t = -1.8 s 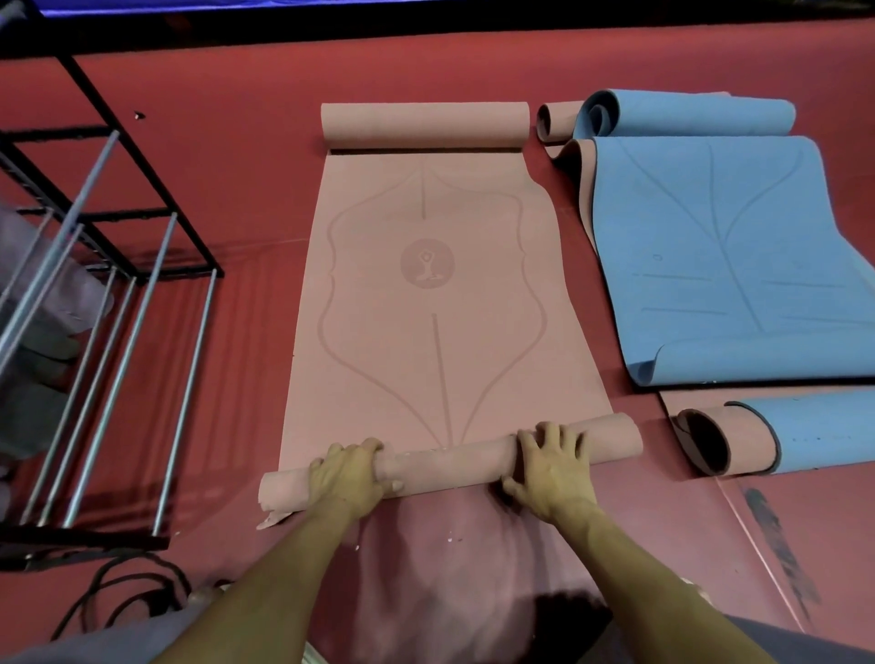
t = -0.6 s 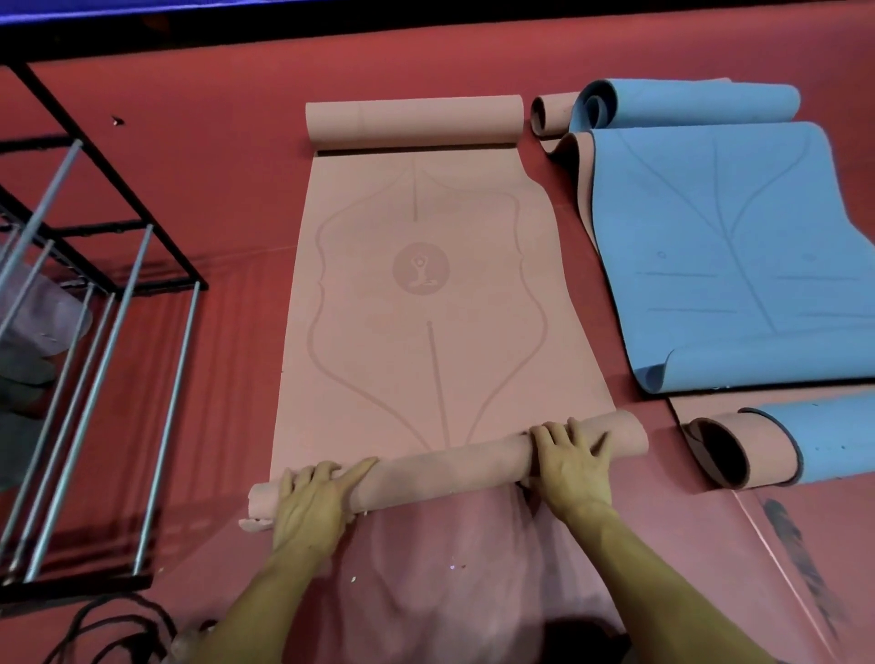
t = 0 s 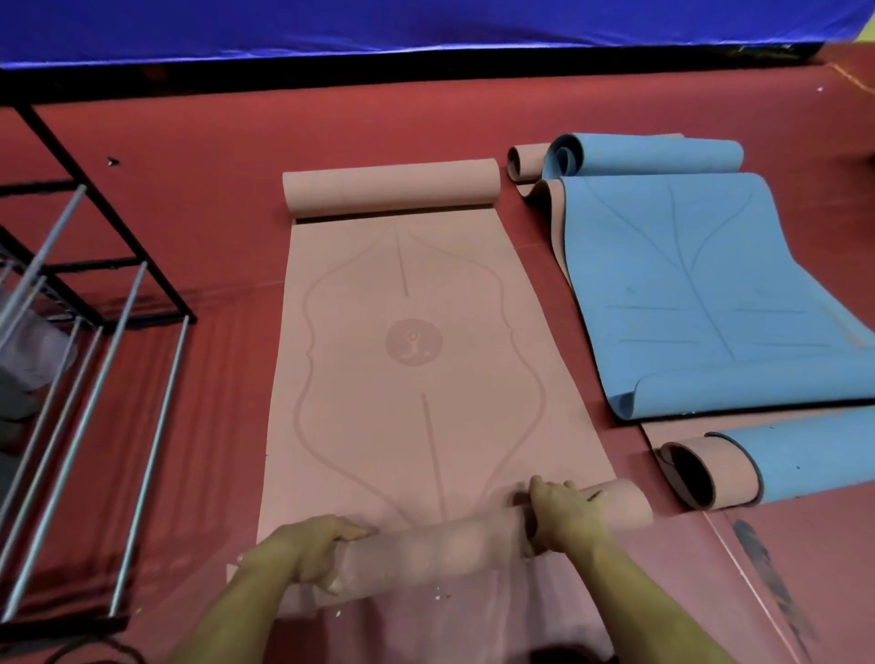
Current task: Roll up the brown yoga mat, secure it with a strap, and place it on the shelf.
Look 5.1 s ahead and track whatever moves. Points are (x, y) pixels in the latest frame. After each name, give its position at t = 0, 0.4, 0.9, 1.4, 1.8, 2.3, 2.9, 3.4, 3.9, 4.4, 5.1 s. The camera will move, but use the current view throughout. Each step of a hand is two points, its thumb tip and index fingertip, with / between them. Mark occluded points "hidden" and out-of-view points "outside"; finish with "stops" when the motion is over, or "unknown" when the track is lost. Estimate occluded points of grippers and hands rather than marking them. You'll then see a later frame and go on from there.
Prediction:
brown yoga mat: (420, 386) (419, 384) (419, 380) (418, 374) (416, 368) (415, 362) (414, 357) (414, 354) (418, 368) (417, 370) (416, 362)
left hand: (329, 592)/(380, 543) (327, 579)/(344, 528) (336, 551)/(346, 507) (361, 537)/(345, 517) (360, 528)/(349, 494) (357, 507)/(346, 485) (375, 506)/(355, 487) (359, 508)/(359, 464) (366, 532)/(356, 497) (374, 533)/(362, 479) (352, 502)/(365, 478)
right hand: (545, 535)/(539, 502) (535, 534)/(535, 494) (518, 508)/(522, 480) (487, 519)/(509, 478) (480, 500)/(503, 474) (482, 489)/(493, 466) (491, 490)/(490, 463) (498, 487)/(490, 444) (514, 483)/(498, 464) (517, 479)/(509, 465) (495, 477)/(490, 454)

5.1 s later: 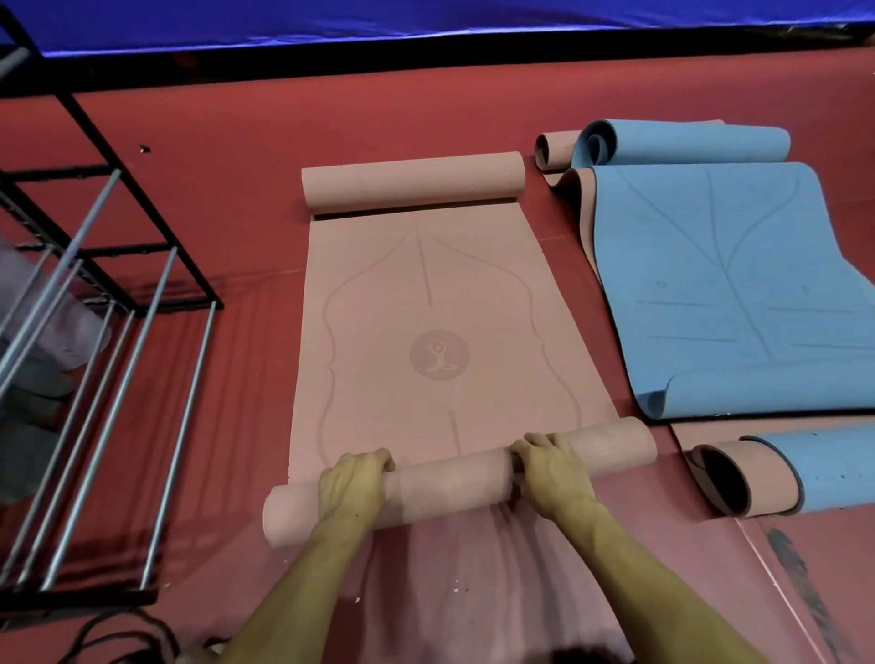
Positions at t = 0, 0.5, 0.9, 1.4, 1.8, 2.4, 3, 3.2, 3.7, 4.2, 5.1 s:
left hand: (373, 491)/(386, 467) (407, 517)/(394, 472) (396, 495)/(394, 467) (393, 500)/(393, 442) (393, 518)/(404, 480) (390, 511)/(407, 471) (419, 523)/(393, 452) (380, 519)/(388, 462) (373, 509)/(380, 484) (375, 513)/(381, 462) (373, 473)/(381, 443)
right hand: (518, 472)/(513, 449) (505, 492)/(530, 450) (515, 496)/(530, 446) (521, 467)/(529, 432) (540, 476)/(537, 443) (541, 474)/(535, 439) (541, 459)/(534, 434) (533, 463)/(531, 438) (528, 471)/(527, 450) (523, 472)/(517, 436) (513, 455)/(511, 428)

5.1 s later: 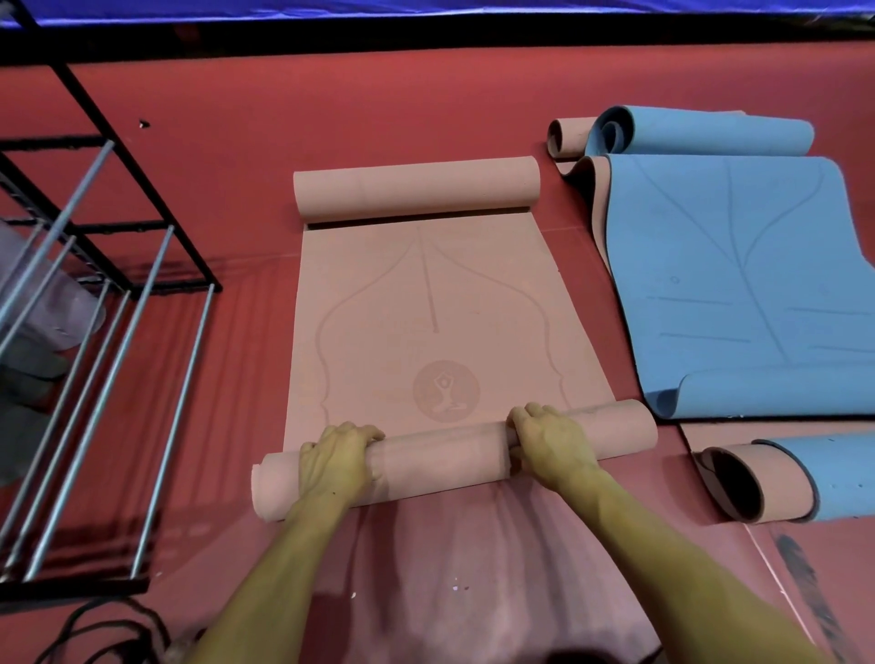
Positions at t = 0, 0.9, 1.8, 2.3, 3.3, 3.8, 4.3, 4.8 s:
brown yoga mat: (436, 337) (435, 327) (442, 350) (442, 344) (444, 336) (443, 328) (441, 319) (443, 348)
left hand: (373, 466)/(382, 435) (406, 489)/(382, 433) (388, 503)/(379, 461) (392, 496)/(380, 438) (388, 452)/(382, 421) (380, 433)/(383, 414) (391, 457)/(380, 393) (368, 476)/(384, 437)
right hand: (518, 452)/(517, 424) (497, 454)/(513, 412) (512, 470)/(525, 426) (517, 442)/(519, 420) (503, 447)/(509, 403) (500, 437)/(515, 404) (532, 443)/(525, 392) (528, 453)/(525, 409)

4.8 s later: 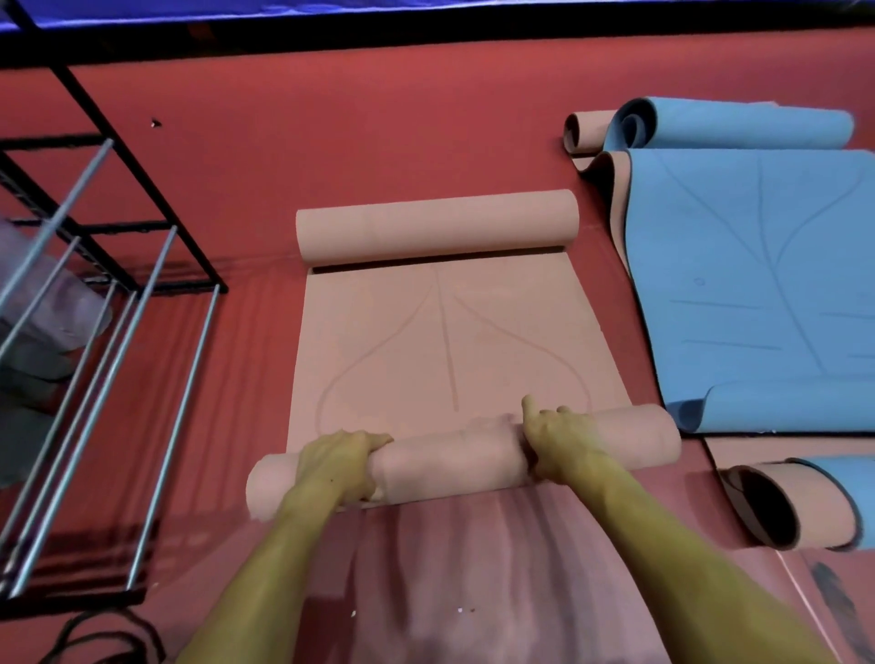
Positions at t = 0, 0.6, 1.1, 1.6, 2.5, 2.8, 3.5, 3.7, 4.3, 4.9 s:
brown yoga mat: (450, 355) (449, 345) (449, 343) (448, 342) (446, 333) (446, 329) (449, 359) (449, 355) (449, 349) (448, 342)
left hand: (370, 490)/(388, 448) (379, 467)/(380, 425) (378, 453)/(381, 418) (376, 447)/(388, 412) (412, 472)/(390, 388) (387, 463)/(374, 407) (396, 498)/(383, 427) (395, 484)/(386, 420) (396, 447)/(388, 404) (403, 485)/(381, 410)
right hand: (540, 468)/(536, 421) (525, 456)/(524, 411) (520, 449)/(528, 411) (524, 434)/(524, 405) (511, 459)/(519, 386) (538, 442)/(530, 393) (532, 456)/(526, 412) (520, 454)/(516, 403) (500, 443)/(522, 387) (518, 456)/(526, 387)

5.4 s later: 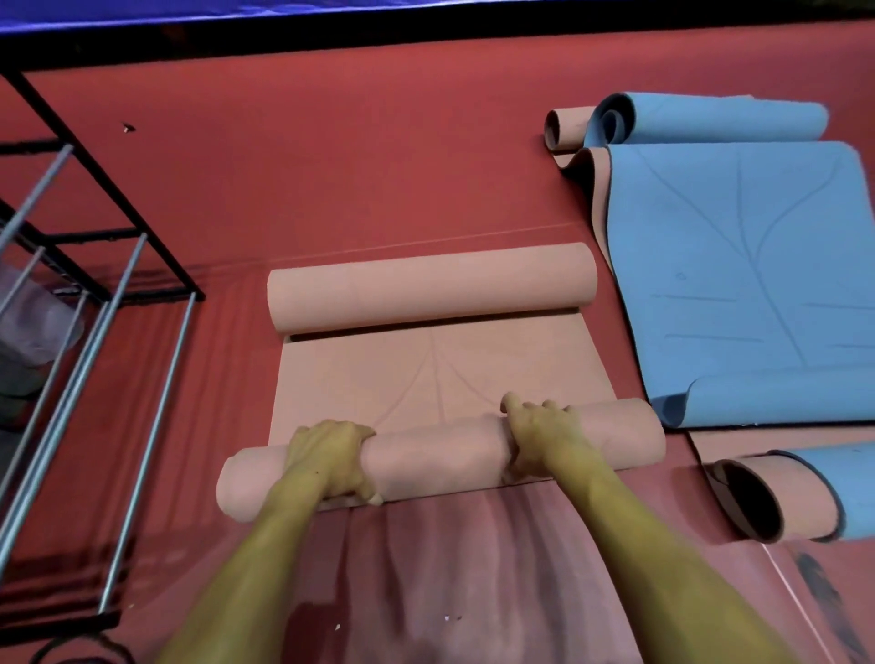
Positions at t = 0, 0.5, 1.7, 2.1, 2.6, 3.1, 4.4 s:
brown yoga mat: (437, 381) (437, 376) (436, 364) (435, 357) (434, 355) (441, 406) (437, 398)
left hand: (377, 506)/(367, 458) (390, 497)/(380, 429) (383, 433)/(381, 393) (389, 450)/(381, 392) (370, 454)/(380, 388) (358, 511)/(385, 452) (365, 500)/(387, 431)
right hand: (510, 478)/(515, 420) (518, 447)/(505, 405) (485, 443)/(495, 394) (483, 469)/(503, 389) (532, 415)/(515, 381) (500, 475)/(520, 428) (477, 500)/(488, 433)

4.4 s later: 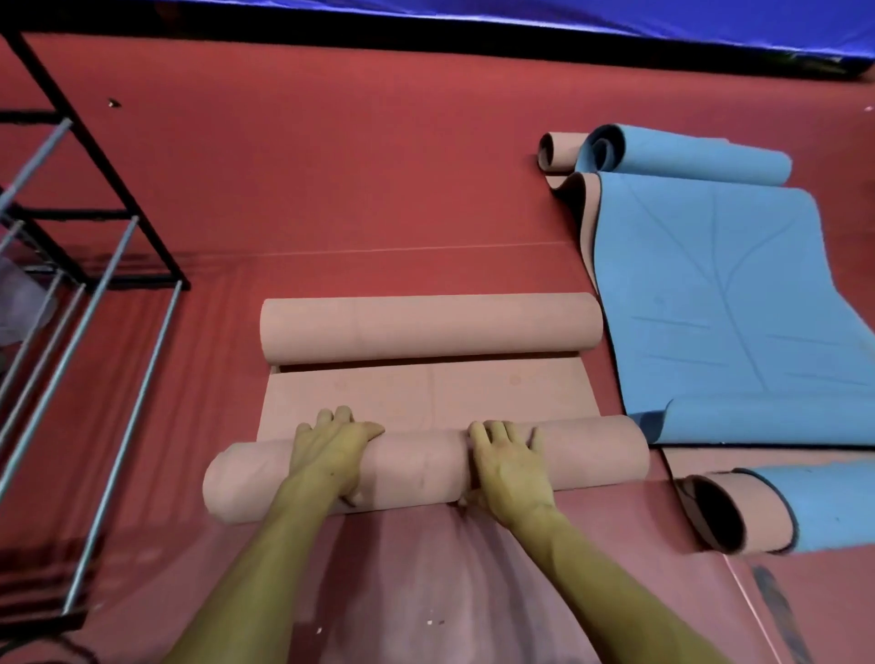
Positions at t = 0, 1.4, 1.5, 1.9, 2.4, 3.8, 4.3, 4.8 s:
brown yoga mat: (431, 404) (437, 391) (438, 389) (435, 385) (433, 381) (434, 404) (434, 416) (434, 404)
left hand: (355, 502)/(380, 434) (397, 462)/(382, 414) (402, 464)/(386, 410) (394, 445)/(383, 394) (385, 466)/(367, 392) (379, 502)/(381, 398) (385, 480)/(384, 411) (409, 480)/(387, 406)
right hand: (465, 506)/(478, 441) (460, 471)/(485, 409) (459, 466)/(487, 400) (459, 462)/(488, 402) (469, 464)/(496, 390) (479, 490)/(489, 425) (473, 485)/(483, 417) (463, 492)/(478, 392)

